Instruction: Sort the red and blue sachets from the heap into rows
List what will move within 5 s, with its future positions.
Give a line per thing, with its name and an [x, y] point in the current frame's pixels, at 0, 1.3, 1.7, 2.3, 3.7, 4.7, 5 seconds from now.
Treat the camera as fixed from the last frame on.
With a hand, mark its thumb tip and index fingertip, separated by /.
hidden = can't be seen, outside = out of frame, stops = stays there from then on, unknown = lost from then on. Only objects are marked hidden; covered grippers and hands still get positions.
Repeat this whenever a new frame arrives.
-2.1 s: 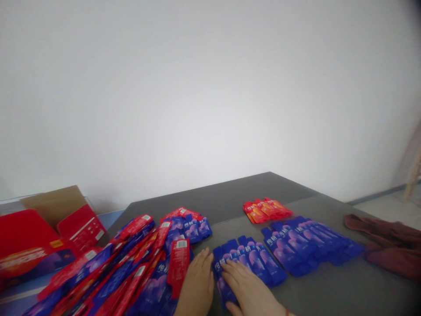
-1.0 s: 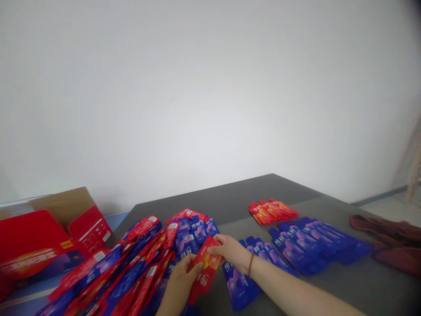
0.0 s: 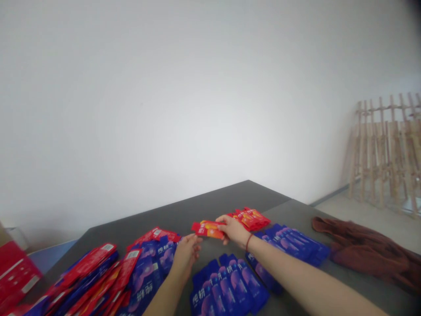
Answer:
red sachet: [210, 229] [239, 224] [241, 226] [236, 225] stops
blue sachet: hidden hidden hidden hidden outside outside [219, 304]
left hand: [196, 234]/[197, 234] [233, 242]/[238, 232] [237, 240]/[239, 230] [215, 248]/[217, 241] outside outside outside/[191, 312]
right hand: [215, 226]/[213, 222] [245, 218]/[245, 217] [248, 222]/[241, 223] [236, 227]/[231, 222] [208, 302]/[192, 308] outside [227, 300]/[218, 294]

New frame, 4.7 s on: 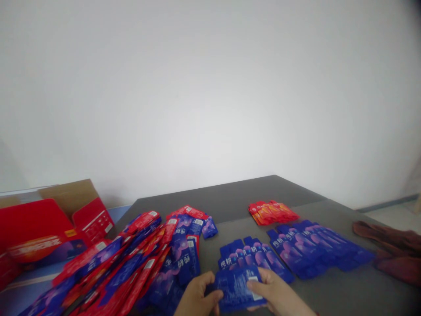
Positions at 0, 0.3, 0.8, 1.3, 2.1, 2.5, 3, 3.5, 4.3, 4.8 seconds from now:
blue sachet: [237, 287] [244, 271] [238, 276] [229, 280] [231, 282] [229, 278] hidden hidden hidden hidden
blue sachet: [184, 259] [184, 259] [184, 259] [184, 259] [184, 259] [184, 259] [180, 247] [183, 236] [221, 264] [232, 290]
left hand: [221, 296]/[220, 296] [217, 279]/[219, 271] [225, 305]/[235, 292] [222, 301]/[226, 271] [232, 304]/[227, 269] [228, 299]/[228, 269] [220, 289]/[218, 263] [219, 285]/[217, 260] [208, 262]/[206, 286] [217, 272]/[213, 291]
right hand: [246, 287]/[240, 287] [251, 269]/[242, 264] [248, 284]/[231, 265] [236, 308]/[223, 270] [240, 302]/[228, 274] [236, 282]/[221, 267] [174, 262]/[183, 241] [181, 239]/[183, 238] [223, 270]/[222, 262] [239, 287]/[231, 284]

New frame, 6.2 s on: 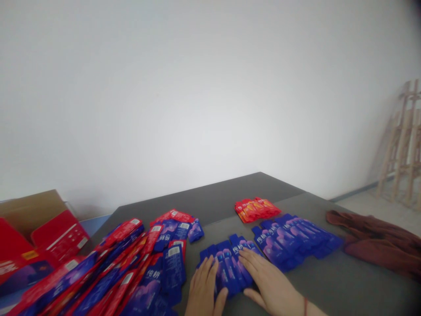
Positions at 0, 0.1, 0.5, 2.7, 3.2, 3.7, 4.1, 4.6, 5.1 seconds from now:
blue sachet: [212, 272] [205, 284] stops
blue sachet: [174, 266] [174, 266] [172, 262] outside outside [246, 299] [234, 269] [231, 272] [225, 272]
red sachet: [180, 245] [180, 245] [180, 245] [180, 245] [180, 245] [180, 245] [180, 245] [180, 245] [185, 257]
left hand: [217, 287]/[216, 262] [200, 274]/[198, 252] [176, 277]/[177, 256] unknown
right hand: [249, 291]/[238, 261] [249, 291]/[238, 261] [243, 290]/[236, 262] outside outside [257, 283]/[257, 305] [245, 277]/[228, 263] [234, 297]/[228, 269] [231, 290]/[220, 266]

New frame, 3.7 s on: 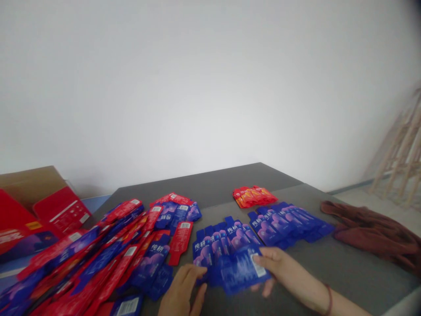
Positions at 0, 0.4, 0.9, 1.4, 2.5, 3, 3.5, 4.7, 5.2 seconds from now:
blue sachet: [238, 270] [229, 246] [225, 249] [220, 249] hidden hidden hidden hidden hidden
red sachet: [180, 241] [180, 241] [180, 241] [182, 234] [207, 258] [211, 254] [204, 253] [246, 198] [246, 197]
left hand: [203, 288]/[207, 276] [205, 293]/[220, 276] [204, 285]/[215, 268] [180, 246]/[182, 233] [201, 259]/[201, 270] [197, 253]/[195, 266] [187, 244]/[187, 265] [184, 238]/[187, 254] [180, 235]/[182, 246]
right hand: [249, 258]/[247, 276] [237, 253]/[223, 241] [227, 269]/[222, 246] [224, 264]/[215, 244] [213, 238]/[216, 247] [219, 236]/[213, 227] [215, 277]/[204, 241] [256, 198]/[248, 191] [251, 197]/[245, 192]

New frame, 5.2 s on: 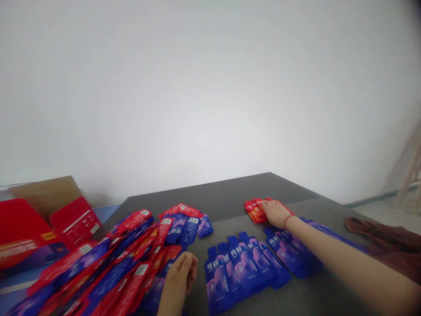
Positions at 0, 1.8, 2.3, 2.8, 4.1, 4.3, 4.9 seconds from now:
blue sachet: [157, 290] [192, 278] [221, 280] [229, 280] stops
blue sachet: hidden [163, 308] [163, 308] [163, 308] [163, 308] [163, 308] [183, 301]
left hand: [193, 253]/[194, 265] [155, 250]/[162, 244] [222, 301]/[219, 315] [224, 298]/[221, 301] [217, 278]/[220, 282] [204, 277]/[211, 274] outside/[184, 278]
right hand: [265, 211]/[257, 205] [195, 284]/[186, 284] [227, 260]/[232, 265] unknown

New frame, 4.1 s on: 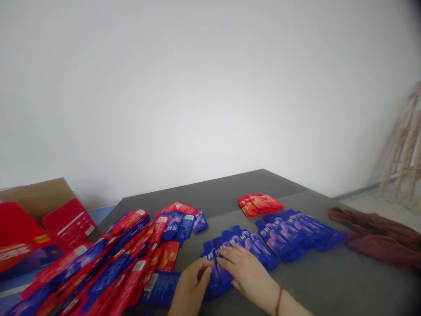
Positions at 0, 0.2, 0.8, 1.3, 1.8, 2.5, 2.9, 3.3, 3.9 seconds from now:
blue sachet: [162, 289] [162, 289] [179, 288] [187, 280] [216, 275] [218, 269] [220, 268] [248, 239] [246, 250]
left hand: [212, 268]/[215, 272] [200, 268]/[207, 266] [162, 313]/[181, 271] [183, 280]/[188, 275] unknown
right hand: [227, 281]/[215, 261] [224, 295]/[215, 262] [222, 302]/[215, 262] [220, 312]/[211, 261] [219, 292]/[213, 287] [221, 274]/[222, 278] [223, 269]/[214, 275] [253, 248]/[241, 232] [237, 271]/[233, 245]

